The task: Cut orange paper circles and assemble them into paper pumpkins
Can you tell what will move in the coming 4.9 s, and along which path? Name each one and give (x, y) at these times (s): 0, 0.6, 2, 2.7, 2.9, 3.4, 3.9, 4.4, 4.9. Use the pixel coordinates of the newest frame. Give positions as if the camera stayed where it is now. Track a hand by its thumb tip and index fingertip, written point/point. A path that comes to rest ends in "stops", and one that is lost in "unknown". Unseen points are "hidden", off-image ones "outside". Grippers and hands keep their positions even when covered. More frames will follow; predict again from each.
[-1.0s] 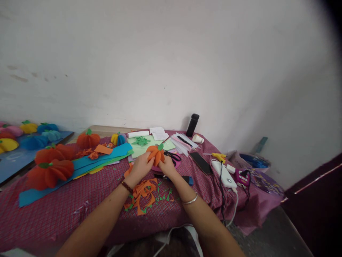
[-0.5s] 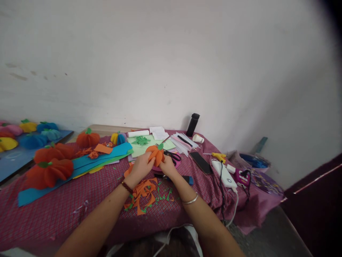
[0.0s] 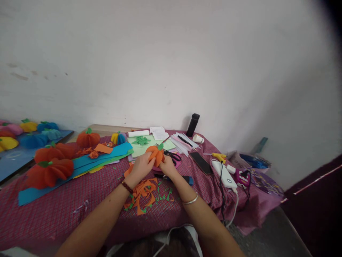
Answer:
right hand: (156, 160)/(154, 160) (156, 160)/(155, 160) (157, 162)/(155, 163) (157, 162)/(155, 164) (157, 163)/(156, 165) (156, 162)/(156, 165) (158, 157)/(158, 162) (158, 158)/(157, 162) (164, 152)/(160, 153)

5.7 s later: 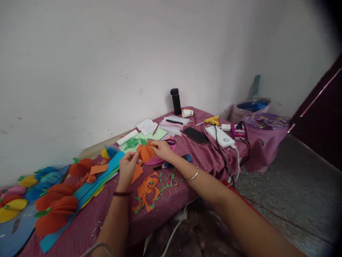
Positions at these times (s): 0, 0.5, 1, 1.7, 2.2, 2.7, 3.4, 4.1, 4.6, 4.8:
orange paper pumpkin with green stem: (146, 151) (142, 149) (143, 145) (155, 139) (156, 135) (158, 132) (144, 150) (148, 148) (148, 150) (146, 149)
left hand: (139, 153)/(138, 155) (133, 153)/(133, 154) (126, 154)/(129, 158) (127, 127)/(132, 134) unknown
right hand: (151, 147)/(148, 150) (151, 147)/(152, 151) (152, 145)/(152, 147) (153, 142)/(155, 143) unknown

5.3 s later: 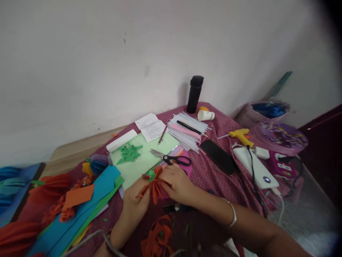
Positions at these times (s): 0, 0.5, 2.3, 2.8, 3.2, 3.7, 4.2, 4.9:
orange paper pumpkin with green stem: (155, 183) (150, 181) (46, 141) (64, 149) stops
orange paper pumpkin with green stem: (49, 191) (49, 191) (49, 191) (49, 191) (49, 191) (50, 190) (31, 174) (48, 174)
left hand: (149, 186)/(151, 192) (144, 184)/(148, 185) (38, 148)/(41, 150) (38, 151)/(35, 154) unknown
right hand: (158, 182)/(160, 186) (169, 171)/(166, 172) unknown

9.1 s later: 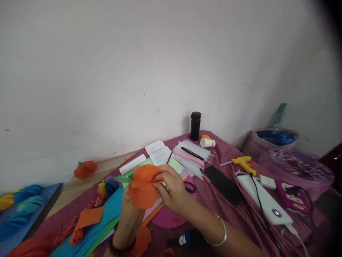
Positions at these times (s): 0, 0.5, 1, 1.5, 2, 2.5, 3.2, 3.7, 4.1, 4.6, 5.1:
orange paper pumpkin with green stem: (144, 186) (145, 188) (146, 190) (143, 177) (144, 176) (148, 183) (149, 179) stops
right hand: (158, 182)/(154, 185) (159, 186)/(157, 178) (153, 185)/(155, 187) (159, 174)/(161, 162) (158, 180)/(152, 175) (153, 182)/(154, 181) (154, 180)/(156, 179) (156, 179)/(154, 174) (161, 176)/(154, 179) (158, 177)/(160, 167) (155, 179)/(153, 179)

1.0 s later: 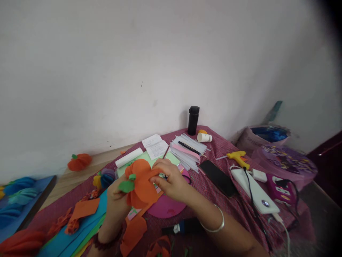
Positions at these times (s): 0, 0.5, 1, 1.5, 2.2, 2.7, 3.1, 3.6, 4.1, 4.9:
orange paper pumpkin with green stem: (142, 183) (139, 170) (140, 169) (144, 176) (145, 172) (146, 172) (144, 171) (147, 170) (146, 170) (152, 182)
right hand: (149, 178)/(151, 180) (156, 167)/(158, 155) (154, 173)/(148, 168) (149, 175)/(150, 174) (150, 173)/(153, 172) (152, 172)/(150, 167) (158, 169)/(150, 172) (154, 170)/(156, 161) (152, 172)/(150, 172) (150, 175)/(154, 177)

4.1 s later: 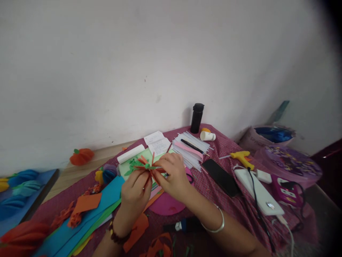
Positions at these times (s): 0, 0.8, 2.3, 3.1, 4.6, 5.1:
orange paper pumpkin with green stem: (149, 168) (155, 179) (149, 171) (145, 168) (154, 166) (148, 166)
left hand: (148, 177)/(153, 174) (148, 179)/(152, 180) (148, 175)/(151, 175) (151, 174)/(146, 162) (141, 189)/(142, 188) (147, 173)/(150, 170)

